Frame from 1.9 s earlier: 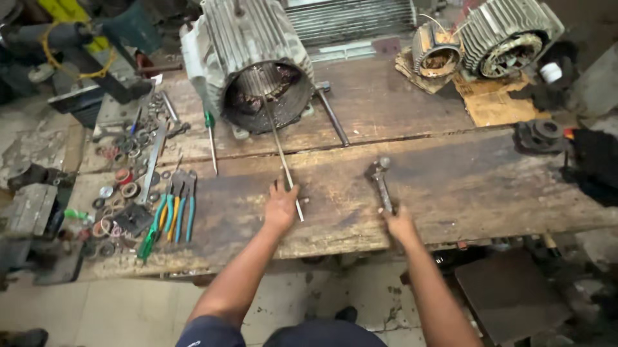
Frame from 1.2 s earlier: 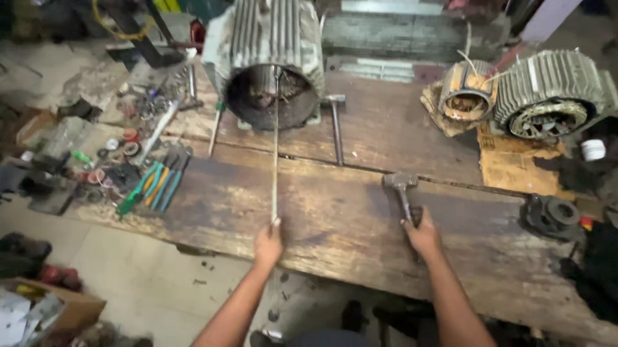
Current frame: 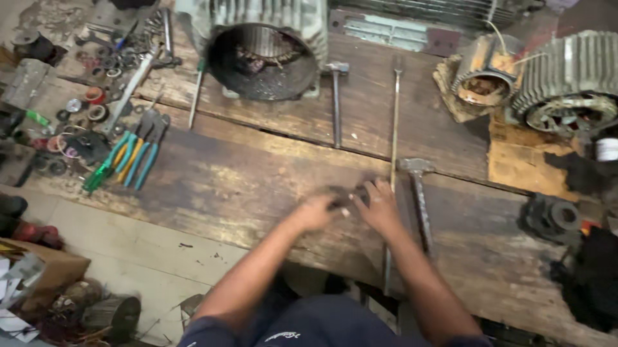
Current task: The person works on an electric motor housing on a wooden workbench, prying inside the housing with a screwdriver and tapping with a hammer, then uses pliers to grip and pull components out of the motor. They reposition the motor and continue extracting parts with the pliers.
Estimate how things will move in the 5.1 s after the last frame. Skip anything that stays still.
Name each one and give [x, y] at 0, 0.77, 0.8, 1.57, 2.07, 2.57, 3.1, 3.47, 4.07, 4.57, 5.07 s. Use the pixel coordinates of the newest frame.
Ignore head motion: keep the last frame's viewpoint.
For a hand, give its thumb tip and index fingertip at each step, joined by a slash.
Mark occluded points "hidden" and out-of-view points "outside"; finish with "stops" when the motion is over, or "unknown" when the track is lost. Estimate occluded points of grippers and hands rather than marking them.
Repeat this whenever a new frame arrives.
long green-handled screwdriver: [197, 92] [191, 72] [192, 72] [259, 164] [264, 126] [250, 123] [217, 120] [213, 113] [237, 129] [233, 134] [228, 137]
left hand: [346, 213]/[343, 201] [210, 104]/[199, 100] [212, 105]/[202, 103] [225, 168]/[232, 158] [234, 113]/[209, 93] [239, 92]/[229, 99] [241, 90]/[232, 98] [228, 79]/[209, 76] [239, 82]/[224, 82] [239, 90]/[224, 88] [239, 93]/[224, 91]
right hand: [352, 196]/[363, 184] [257, 139]/[265, 133] [255, 139]/[263, 133] [302, 193]/[290, 177] [277, 156]/[287, 150] [260, 150]/[266, 150] [217, 130]/[220, 136] [215, 117]/[224, 124] [240, 140]/[252, 142] [232, 154]/[244, 155] [232, 162]/[242, 162]

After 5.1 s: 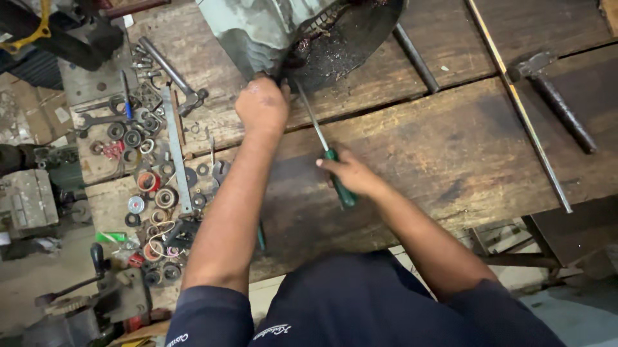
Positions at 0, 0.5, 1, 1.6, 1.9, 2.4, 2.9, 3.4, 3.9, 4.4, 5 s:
long green-handled screwdriver: [323, 141] [316, 134] [304, 138] [294, 144] [294, 137] [297, 145] [286, 142] [283, 130] [280, 136] [308, 150] [322, 115]
left hand: [287, 84]/[267, 91] [283, 84]/[266, 93] [282, 85]/[264, 96] [279, 88]/[262, 100] [280, 86]/[263, 95] [282, 90]/[265, 101] [278, 88]/[262, 100] [273, 86]/[255, 99] [272, 100]/[257, 117] [259, 86]/[241, 99] [272, 84]/[257, 92]
right hand: [321, 162]/[325, 156] [309, 155]/[311, 148] [299, 159]/[305, 144] [287, 167]/[292, 159] [291, 159]/[296, 153] [289, 165]/[294, 157] [275, 158]/[291, 149] [274, 147]/[281, 141] [262, 152]/[276, 146] [310, 169]/[309, 165] [315, 136]/[324, 118]

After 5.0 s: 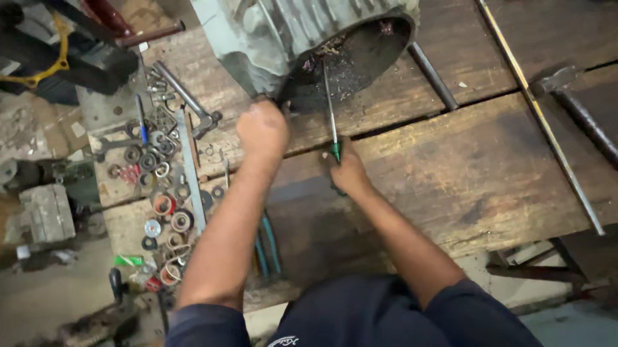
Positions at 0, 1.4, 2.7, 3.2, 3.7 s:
long green-handled screwdriver: [334, 132] [396, 147] [372, 59] [355, 47] [361, 45]
left hand: [284, 104]/[269, 112] [328, 138]/[326, 139] [324, 69]/[301, 64] [318, 82]/[312, 75] [313, 76]/[298, 73]
right hand: [327, 154]/[336, 135] [399, 171]/[404, 144] [412, 72]/[383, 54] [398, 55]/[395, 50] [404, 52]/[403, 47]

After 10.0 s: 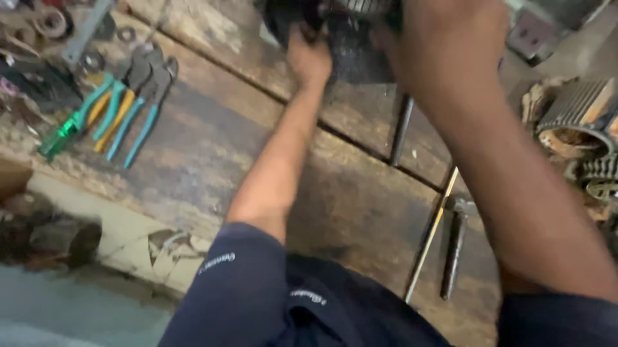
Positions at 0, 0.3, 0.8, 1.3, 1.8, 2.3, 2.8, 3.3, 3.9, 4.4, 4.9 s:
long green-handled screwdriver: hidden [387, 68] [394, 57] [386, 73] [381, 42] [385, 78] [366, 53] [365, 57] [362, 77] [364, 119] [323, 113]
left hand: [328, 23]/[311, 24] [328, 36]/[320, 24] [333, 43]/[322, 24] [332, 49]/[328, 29] [326, 39]/[313, 13] [330, 62]/[312, 46] [286, 39]/[279, 19] [317, 14]/[309, 4] [321, 23]/[318, 14] [305, 48]/[303, 30] [303, 42]/[301, 41]
right hand: [381, 41]/outside [418, 105]/[418, 88] [440, 97]/[432, 67] [403, 110]/[411, 81] [409, 76]/[417, 58] [404, 111]/[413, 92] [386, 86]/[389, 51] [385, 99]/[389, 74] [373, 105]/[388, 77] [368, 152]/[381, 126] [314, 143]/[336, 134]

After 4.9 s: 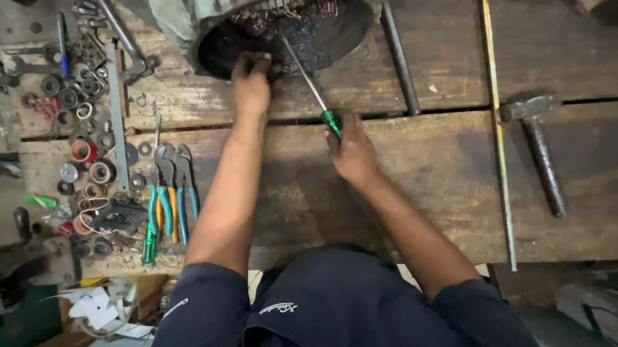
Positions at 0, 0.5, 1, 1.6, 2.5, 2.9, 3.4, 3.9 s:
long green-handled screwdriver: [322, 103] [331, 115] [376, 138] [412, 117] [362, 114] [321, 110] [324, 113] [367, 88]
left hand: [267, 55]/[266, 55] [263, 37]/[264, 37] [250, 31]/[246, 33] [241, 39]/[236, 50] [225, 31]/[218, 44] [228, 36]/[220, 58] [238, 32]/[230, 51] [261, 57]/[249, 44]
right hand: [330, 135]/[345, 114] [343, 145]/[353, 119] [396, 161]/[403, 139] [435, 144]/[438, 117] [381, 142]/[383, 115] [330, 135]/[336, 111] [335, 140]/[340, 126] [402, 118]/[398, 87]

